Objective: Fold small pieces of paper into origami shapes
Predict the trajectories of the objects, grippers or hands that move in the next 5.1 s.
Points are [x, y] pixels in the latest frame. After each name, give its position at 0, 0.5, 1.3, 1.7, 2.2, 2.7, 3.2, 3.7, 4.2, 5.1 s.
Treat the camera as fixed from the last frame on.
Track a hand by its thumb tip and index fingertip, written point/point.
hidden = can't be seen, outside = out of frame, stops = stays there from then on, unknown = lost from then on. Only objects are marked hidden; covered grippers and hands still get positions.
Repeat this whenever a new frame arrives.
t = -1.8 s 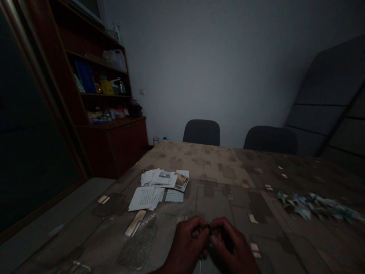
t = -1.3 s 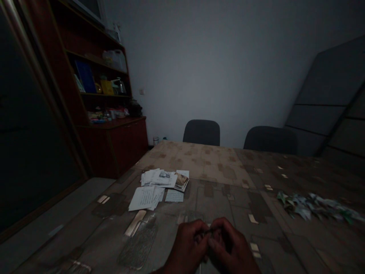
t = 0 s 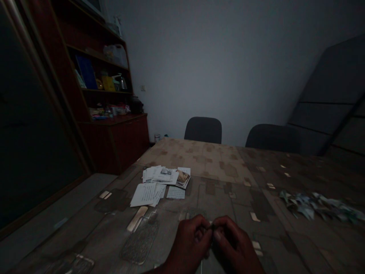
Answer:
small folded origami paper: [211, 226] [211, 229] [211, 238] [211, 234] [212, 235] [211, 235] [212, 231] [214, 230] [215, 230] [216, 227]
left hand: [212, 231]/[213, 239] [215, 231]/[215, 240] [214, 235]/[207, 237] [210, 237]/[208, 235] [212, 232]/[210, 235] [211, 232]/[210, 234] [211, 236]/[212, 236] [216, 239]/[217, 238] [220, 245]/[213, 229] [214, 234]/[214, 241]
right hand: [214, 231]/[212, 235] [215, 231]/[211, 234] [216, 232]/[215, 238] [214, 236]/[212, 236] [216, 229]/[214, 236] [214, 231]/[213, 239] [212, 233]/[214, 235] [216, 228]/[216, 234] [218, 225]/[219, 235] [218, 224]/[219, 233]

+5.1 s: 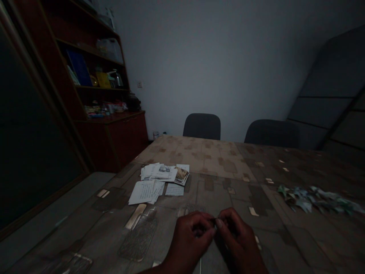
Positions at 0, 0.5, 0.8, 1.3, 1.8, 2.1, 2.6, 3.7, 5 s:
left hand: [213, 229]/[213, 236] [212, 229]/[213, 238] [214, 222]/[209, 230] [216, 221]/[214, 228] [213, 224]/[210, 226] [212, 224]/[205, 221] [214, 226]/[208, 215] [215, 229]/[209, 221] [211, 220]/[202, 218]
right hand: [217, 219]/[218, 228] [216, 221]/[216, 230] [219, 219]/[214, 223] [215, 221]/[212, 225] [213, 223]/[210, 225] [213, 225]/[209, 226] [214, 224]/[211, 228] [216, 221]/[216, 234] [217, 216]/[214, 223]

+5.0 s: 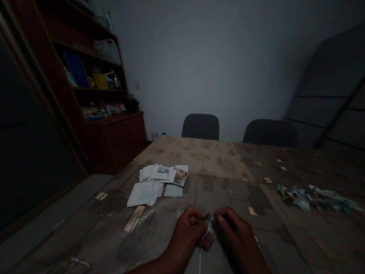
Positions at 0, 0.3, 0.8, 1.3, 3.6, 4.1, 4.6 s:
small folded origami paper: [208, 225] [208, 224] [207, 223] [208, 224] [208, 227] [211, 231] [210, 235]
left hand: [210, 220]/[201, 219] [211, 226]/[201, 221] [211, 226]/[203, 221] [209, 230]/[208, 223] [205, 217]/[206, 218] [210, 223]/[206, 227] [210, 230]/[207, 232]
right hand: [216, 216]/[213, 223] [211, 225]/[210, 230] [212, 226]/[210, 231] [214, 224]/[213, 233] unknown

